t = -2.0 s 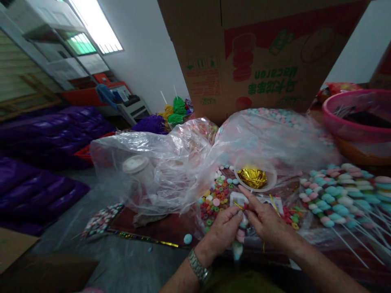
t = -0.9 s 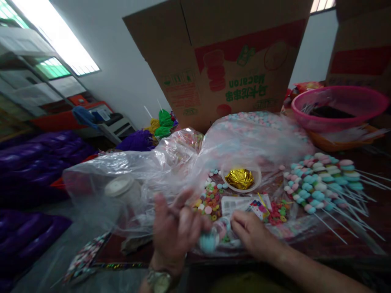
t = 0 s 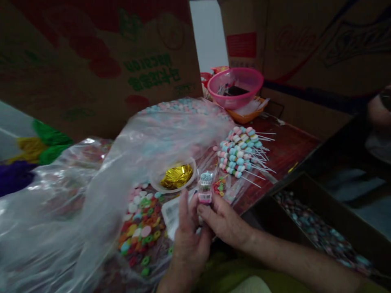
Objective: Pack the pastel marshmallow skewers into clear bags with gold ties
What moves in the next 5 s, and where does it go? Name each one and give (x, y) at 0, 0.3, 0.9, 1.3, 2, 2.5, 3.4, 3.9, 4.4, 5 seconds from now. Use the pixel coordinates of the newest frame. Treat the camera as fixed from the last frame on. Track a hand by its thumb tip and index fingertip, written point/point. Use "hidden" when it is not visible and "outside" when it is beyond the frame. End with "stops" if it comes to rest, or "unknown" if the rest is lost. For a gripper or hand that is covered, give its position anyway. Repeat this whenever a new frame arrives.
bagged pastel marshmallow skewer: (205, 188) (306, 167) hidden hidden hidden hidden hidden hidden hidden hidden
pastel marshmallow skewer: hidden hidden hidden hidden hidden (227, 176) (222, 190) (222, 193) (213, 213) (203, 224)
small clear printed bag: hidden hidden (193, 222) (190, 210) (197, 209) (186, 201) (187, 208) (186, 208) (202, 221) (198, 227)
left hand: (206, 217)/(182, 189) (200, 212)/(204, 201) (184, 210)/(189, 202) (188, 219)/(188, 224) (193, 211)/(193, 221) (178, 215)/(183, 209) (175, 220)/(185, 225) (174, 217)/(185, 219) (213, 239)/(203, 220) (217, 245)/(207, 198)
right hand: (196, 210)/(194, 204) (297, 178)/(296, 176) (208, 201)/(201, 188) (196, 214)/(195, 214) (224, 172)/(226, 183) (252, 174)/(242, 167) (255, 177)/(236, 173) (255, 186)/(239, 181) (243, 193)/(227, 199) (228, 212)/(225, 222)

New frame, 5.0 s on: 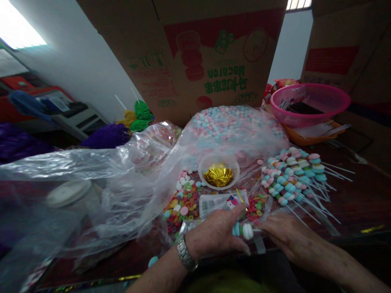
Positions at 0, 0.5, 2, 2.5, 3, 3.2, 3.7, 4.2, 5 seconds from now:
pastel marshmallow skewer: (239, 230) (236, 220) (246, 237) (229, 245) (208, 255) (198, 270) hidden hidden (185, 231)
small clear printed bag: (235, 230) (219, 220) (253, 237) (246, 239) (219, 243) (217, 238) (220, 223) (221, 219) (185, 229)
left hand: (252, 260)/(248, 207) (216, 234)/(212, 218) (249, 259)/(238, 238) (252, 266)/(247, 249) (213, 258)/(214, 257) (215, 245)/(217, 254) (219, 231)/(221, 234) (220, 247)/(217, 252) (189, 213)/(192, 220)
right hand: (269, 234)/(264, 242) (264, 225)/(264, 234) unknown

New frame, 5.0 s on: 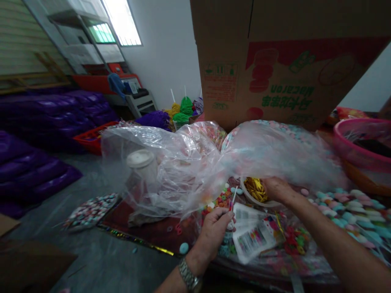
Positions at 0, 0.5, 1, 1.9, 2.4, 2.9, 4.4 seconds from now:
pastel marshmallow skewer: (228, 229) (242, 246) (243, 251) (244, 190) hidden hidden hidden
small clear printed bag: (229, 227) (242, 244) (243, 249) (244, 194) hidden hidden hidden
gold twist tie: hidden (243, 217) (253, 226) hidden hidden hidden hidden
small clear printed bag: hidden hidden hidden hidden (275, 229) (265, 230) (282, 222)
left hand: (236, 214)/(235, 221) (245, 224)/(244, 232) (252, 231)/(248, 235) (251, 205)/(259, 216) (285, 247)/(274, 241) (259, 225)/(256, 225) (271, 228)/(272, 229)
right hand: (256, 187)/(257, 186) (248, 220)/(247, 223) (251, 230)/(254, 239) (249, 209)/(250, 221) unknown

